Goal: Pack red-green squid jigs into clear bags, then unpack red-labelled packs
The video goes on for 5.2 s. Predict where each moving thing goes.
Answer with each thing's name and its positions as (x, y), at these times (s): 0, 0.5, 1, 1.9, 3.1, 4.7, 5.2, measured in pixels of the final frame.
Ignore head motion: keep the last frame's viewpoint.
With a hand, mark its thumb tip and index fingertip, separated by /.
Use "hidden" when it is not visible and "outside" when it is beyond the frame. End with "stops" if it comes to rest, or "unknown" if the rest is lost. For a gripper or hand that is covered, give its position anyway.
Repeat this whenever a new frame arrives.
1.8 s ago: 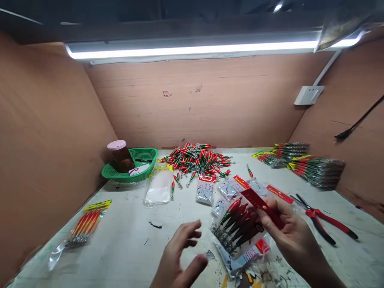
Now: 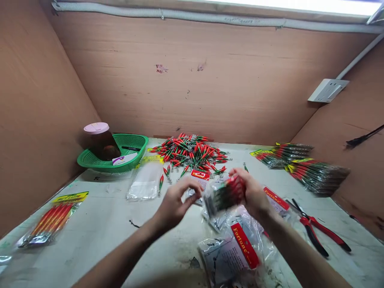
red-labelled squid jig pack: (222, 198) (202, 145) hidden hidden hidden hidden hidden
red-labelled squid jig pack: (199, 182) (199, 182) (199, 188) (198, 204) (214, 208) (221, 127) (197, 131)
left hand: (202, 195)/(200, 198) (192, 149)/(190, 150) (202, 191)/(192, 180) (185, 194)/(186, 196) (198, 194)/(199, 190) (166, 146)/(164, 145) (168, 152)/(166, 145)
right hand: (236, 171)/(229, 178) (202, 134)/(210, 139) (217, 155)/(213, 155) (203, 187)/(209, 191) (223, 193)/(229, 197) (216, 123)/(209, 125) (198, 119)/(196, 122)

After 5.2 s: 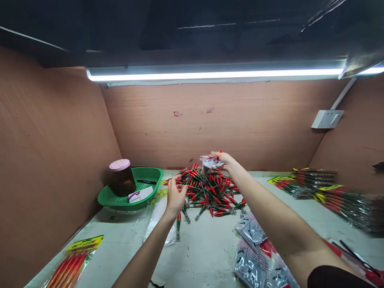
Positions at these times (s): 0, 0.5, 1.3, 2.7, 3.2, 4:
red-labelled squid jig pack: (211, 162) (223, 154) hidden hidden hidden hidden
red-labelled squid jig pack: (251, 266) (251, 266) (252, 265) (239, 201) (218, 162) hidden
left hand: (185, 185)/(182, 177) (205, 210)/(208, 208) (234, 252)/(235, 255) (205, 195)/(204, 197) (214, 229)/(210, 213) outside/(278, 283)
right hand: (210, 150)/(207, 152) (222, 142)/(219, 144) (286, 210)/(311, 219) unknown

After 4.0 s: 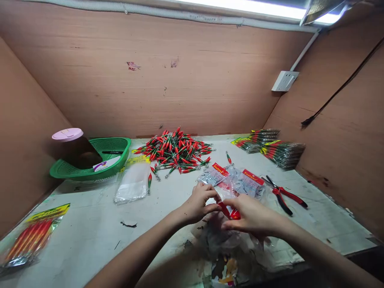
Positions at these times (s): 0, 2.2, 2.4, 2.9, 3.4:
red-labelled squid jig pack: (224, 218) (187, 132) (178, 128) (224, 134) (247, 187)
left hand: (220, 209)/(220, 205) (175, 146)/(178, 151) (176, 144)/(176, 145) (213, 186)/(215, 178) (223, 166)/(224, 165)
right hand: (223, 221)/(227, 214) (192, 123)/(190, 124) (179, 111)/(179, 112) (223, 122)/(221, 125) (225, 168)/(227, 170)

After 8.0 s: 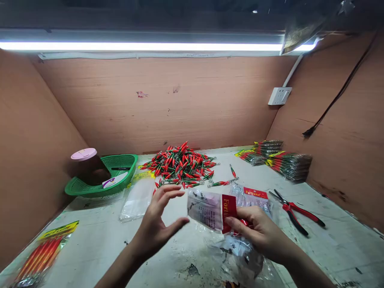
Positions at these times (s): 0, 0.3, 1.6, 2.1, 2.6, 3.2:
red-labelled squid jig pack: (211, 211) (223, 218) hidden hidden (336, 247) hidden
red-labelled squid jig pack: hidden hidden (235, 207) (242, 210) (221, 195) (225, 229)
large clear plastic bag: (243, 252) (243, 252) (243, 252) (244, 232) (253, 252) (253, 252)
left hand: (187, 216)/(184, 196) (211, 243)/(201, 223) (203, 196)/(206, 198) (226, 213)/(234, 204) (207, 185)/(211, 185) (200, 204)/(205, 206)
right hand: (227, 218)/(229, 233) (236, 222)/(230, 235) unknown

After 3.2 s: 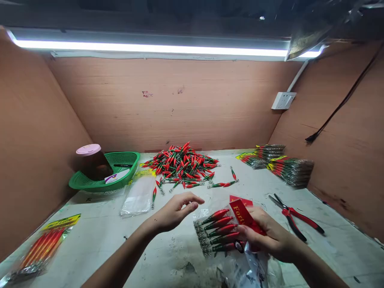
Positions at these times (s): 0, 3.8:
red-labelled squid jig pack: (223, 228) (128, 207)
large clear plastic bag: (246, 268) (170, 236)
left hand: (200, 203)/(205, 206) (131, 191)/(130, 193)
right hand: (238, 226)/(238, 240) (229, 251)/(220, 248)

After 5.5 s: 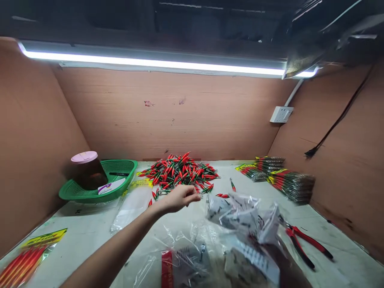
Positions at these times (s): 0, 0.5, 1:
large clear plastic bag: (183, 256) (183, 256) (174, 260)
left hand: (205, 194)/(193, 198) (156, 225)/(147, 237) (170, 283)/(173, 273)

